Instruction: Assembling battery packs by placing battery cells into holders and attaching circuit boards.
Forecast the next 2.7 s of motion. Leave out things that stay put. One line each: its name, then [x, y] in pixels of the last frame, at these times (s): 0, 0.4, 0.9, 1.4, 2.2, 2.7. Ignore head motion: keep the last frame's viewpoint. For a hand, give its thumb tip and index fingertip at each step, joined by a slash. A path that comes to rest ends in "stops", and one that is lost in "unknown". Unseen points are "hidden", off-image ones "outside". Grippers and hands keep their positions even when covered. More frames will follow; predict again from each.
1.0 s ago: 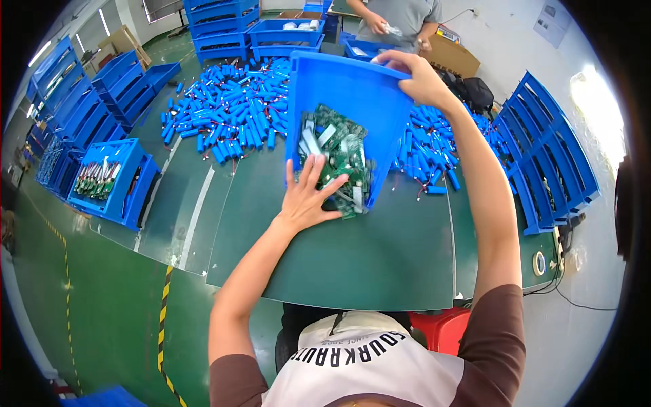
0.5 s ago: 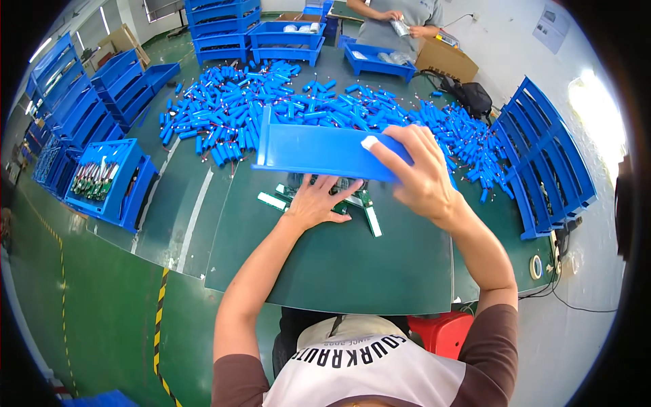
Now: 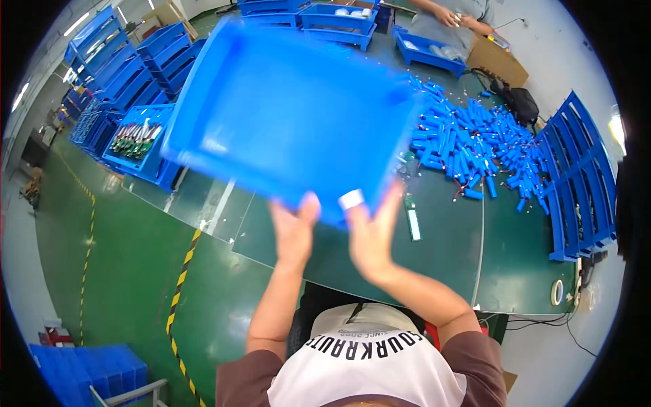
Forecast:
blue plastic bin: [293, 120] [237, 188] [232, 175] stops
blue battery cell: hidden hidden hidden hidden [452, 184] [462, 224]
blue battery cell: hidden hidden hidden hidden [424, 195] [428, 221]
left hand: [312, 209]/[278, 169] [230, 215]/[221, 206] [263, 248]/[230, 233] [354, 197]/[358, 158] [427, 207]/[437, 165] [423, 226]/[432, 213]
right hand: [354, 196]/[391, 167] [323, 253]/[323, 229] [396, 238]/[410, 210] [377, 175]/[387, 153] [449, 190]/[456, 176] [456, 233]/[468, 218]

